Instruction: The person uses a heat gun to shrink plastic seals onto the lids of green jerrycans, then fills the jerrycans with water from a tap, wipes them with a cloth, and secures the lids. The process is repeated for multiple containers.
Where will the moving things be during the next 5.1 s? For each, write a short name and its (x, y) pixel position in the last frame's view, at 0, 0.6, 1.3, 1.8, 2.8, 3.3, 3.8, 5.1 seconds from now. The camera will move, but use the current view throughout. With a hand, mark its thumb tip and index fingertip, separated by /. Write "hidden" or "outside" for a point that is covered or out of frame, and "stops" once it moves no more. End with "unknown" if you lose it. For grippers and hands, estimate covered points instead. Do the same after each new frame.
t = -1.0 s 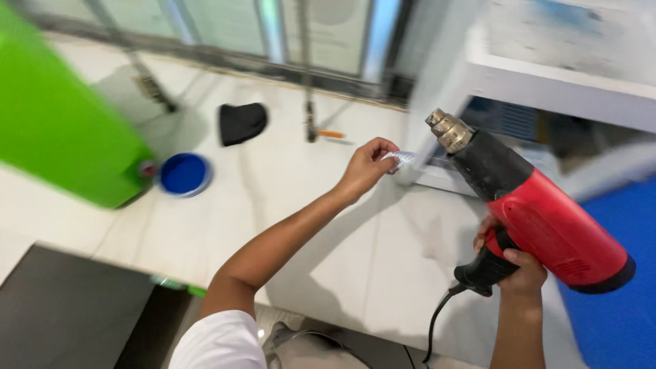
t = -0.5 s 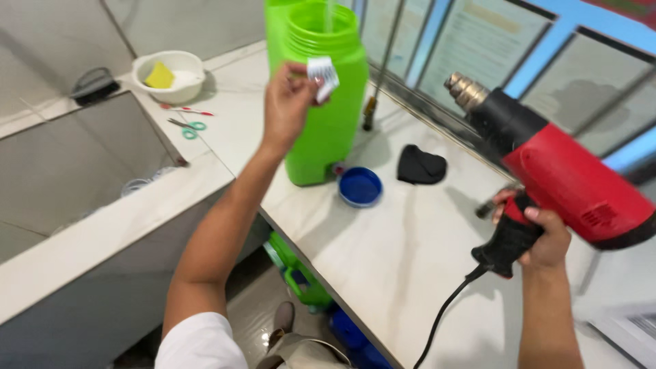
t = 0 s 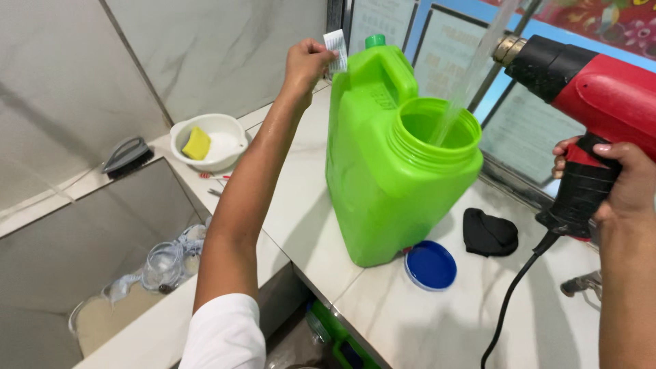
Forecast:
red and black heat gun: (605, 97) (577, 67) (529, 42) (524, 37) outside outside hidden hidden
small printed plastic shrink seal: (335, 51) (382, 45) (386, 50) (380, 52) hidden hidden hidden hidden
black cloth: (489, 233) (489, 233) (489, 233) (489, 233) (489, 233) (489, 233) (491, 232) (294, 222)
left hand: (341, 49)/(329, 52) (399, 31)/(394, 37) (390, 51)/(380, 27) (372, 15)/(364, 22) (471, 210)/(493, 197) (602, 297)/(602, 292) (512, 247)/(502, 228) (292, 225)/(293, 203)
right hand: (599, 155)/(573, 153) (571, 112)/(543, 116) (536, 85)/(522, 87) (530, 78)/(518, 81) outside outside outside (305, 213)/(297, 218)

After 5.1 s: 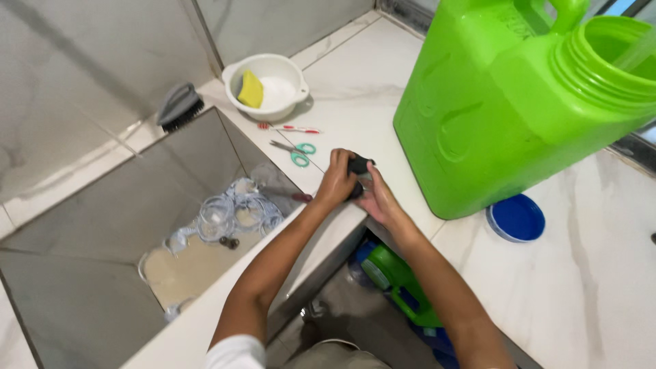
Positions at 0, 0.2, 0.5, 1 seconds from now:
black cloth: (357, 170) (318, 159) (237, 193) (219, 227)
left hand: (353, 173)/(354, 151) (324, 170)/(294, 139) (255, 183)/(258, 175) (235, 193)/(227, 190)
right hand: (369, 161)/(354, 166) (328, 142)/(316, 132) (218, 169)/(217, 169) (166, 170)/(187, 181)

